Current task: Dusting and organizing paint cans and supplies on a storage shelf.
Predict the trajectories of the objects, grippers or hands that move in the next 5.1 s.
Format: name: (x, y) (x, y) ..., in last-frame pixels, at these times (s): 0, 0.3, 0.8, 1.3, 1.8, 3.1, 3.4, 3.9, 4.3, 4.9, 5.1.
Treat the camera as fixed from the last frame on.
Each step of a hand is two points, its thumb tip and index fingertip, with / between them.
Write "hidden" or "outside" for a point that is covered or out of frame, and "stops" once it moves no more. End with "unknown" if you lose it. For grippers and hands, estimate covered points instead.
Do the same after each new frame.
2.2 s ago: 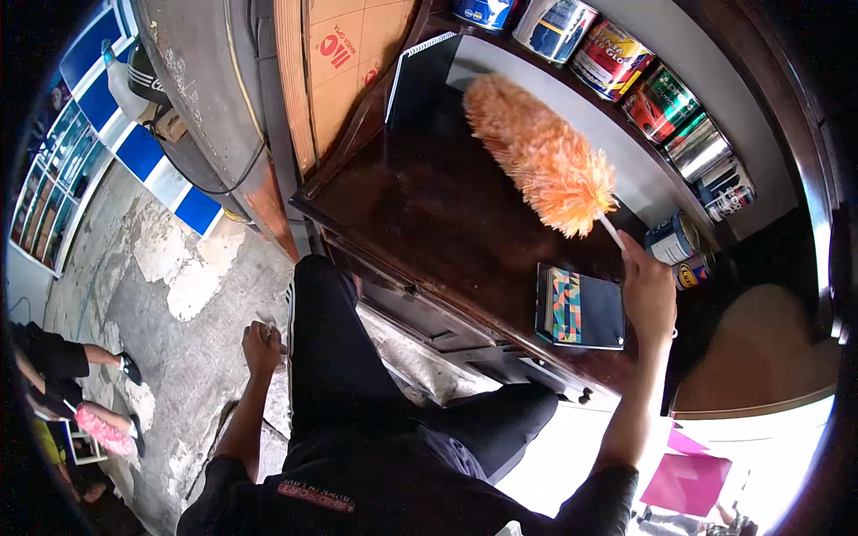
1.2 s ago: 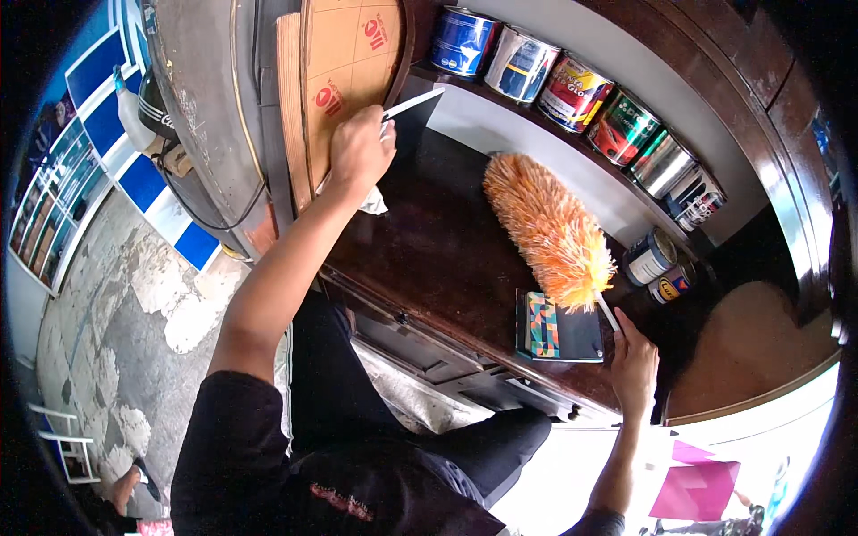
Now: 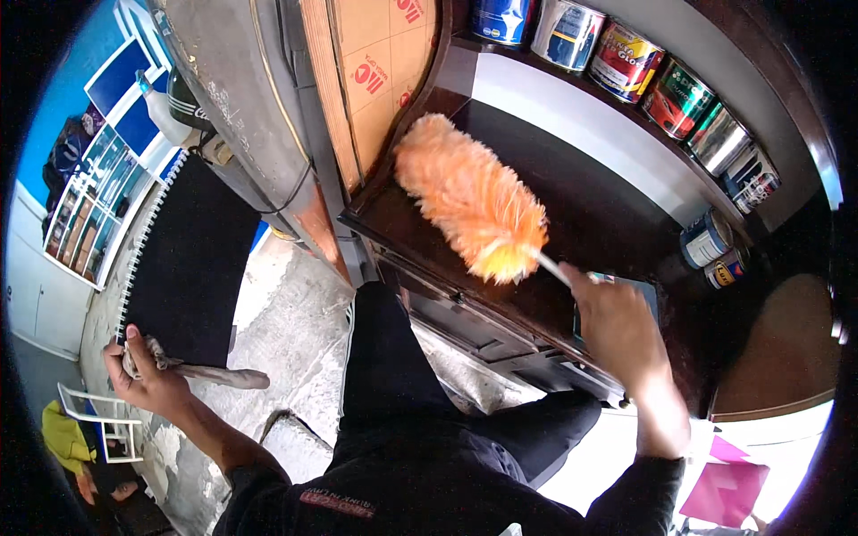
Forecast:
orange feather duster: (475, 200) (569, 193) (374, 345) (317, 350) (349, 312) (477, 355) (471, 349) (481, 361) (481, 366) stops
off-white cloth rag: (192, 368) (177, 360) (172, 365) (186, 376) (194, 352) (434, 207) (442, 172) (432, 170) (462, 181) (525, 259) (525, 259)
black spiral notebook: (188, 265) (157, 255) (157, 260) (192, 278) (198, 250) (472, 125) (480, 95) (464, 89) stops
left hand: (127, 324)/(134, 343) (105, 321)/(112, 337) (97, 322)/(103, 341) (122, 321)/(127, 339) (129, 307)/(132, 326) (426, 121)/(412, 131) (444, 86)/(429, 85) (436, 85)/(415, 72) (468, 149)/(447, 122) (590, 313)/(606, 253) (591, 340)/(610, 274)
right hand: (593, 289)/(576, 268) (621, 340)/(614, 303) (515, 435)/(499, 410) (443, 378)/(430, 364) (485, 392)/(474, 370) (551, 438)/(550, 427) (542, 428)/(540, 419) (536, 426)/(536, 418) (532, 420)/(532, 417) (529, 416)/(530, 417) (528, 415)/(527, 415)

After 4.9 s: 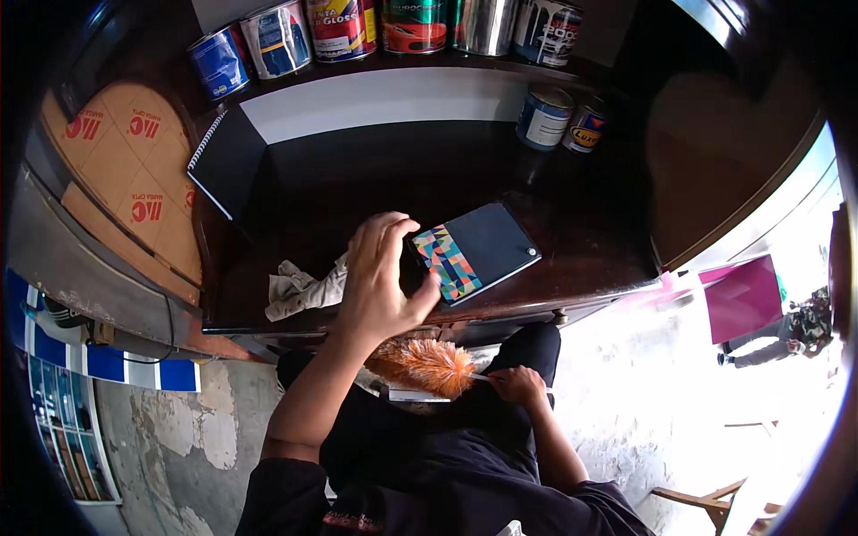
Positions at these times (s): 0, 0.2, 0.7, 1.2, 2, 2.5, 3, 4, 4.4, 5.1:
orange feather duster: (424, 366) (425, 367) (422, 366) (423, 366) (439, 370) (438, 374) (413, 358) (421, 365) (423, 365) (407, 381)
thick dark book with colorful geometric pattern: (476, 252) (478, 251) (467, 242) (486, 259) (514, 267) (542, 270) (552, 288) (253, 151) (254, 142) (250, 151)
left hand: (439, 275)/(410, 214) (465, 295)/(437, 225) (448, 256)/(417, 211) (477, 284)/(440, 244) (507, 304)/(499, 279) (522, 308)/(519, 304) (541, 306)/(518, 271) (263, 157)/(238, 154) (248, 147)/(237, 141) (376, 303)/(368, 261)

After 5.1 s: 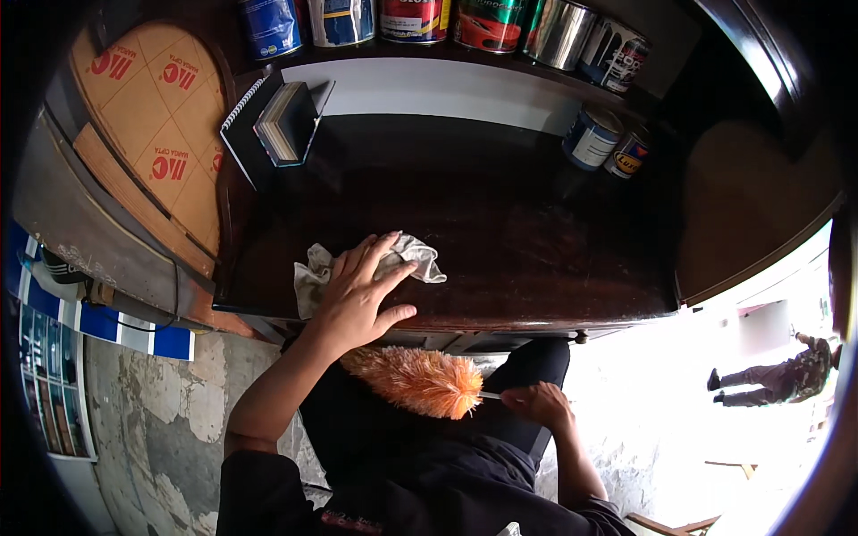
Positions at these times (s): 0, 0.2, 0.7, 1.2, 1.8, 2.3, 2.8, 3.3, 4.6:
orange feather duster: (417, 381) (440, 380) (351, 304) (670, 306) (629, 270) (602, 247) (626, 296) (631, 304) (560, 239)
off-white cloth rag: (375, 268) (361, 263) (213, 334) (278, 350) (307, 243) (314, 227) stops
small blue paint can with white label: (591, 138) (591, 138) (591, 138) (591, 138) (591, 138) (590, 141) (588, 144) (570, 157) (492, 223)
left hand: (410, 302)/(409, 257) (385, 274)/(382, 248) (183, 336)/(183, 330) (254, 349)/(242, 324) (300, 228)/(282, 200) (433, 244)/(417, 197) (594, 152)/(581, 107) (573, 169)/(556, 133) (485, 268)/(472, 180)
right hand: (506, 399)/(507, 396) (535, 401)/(537, 396) (514, 396)/(475, 366) (678, 425)/(678, 401) (668, 398)/(666, 374) (584, 384)/(577, 385) (594, 414)/(584, 416) (598, 417)/(587, 419) (611, 366)/(604, 370)

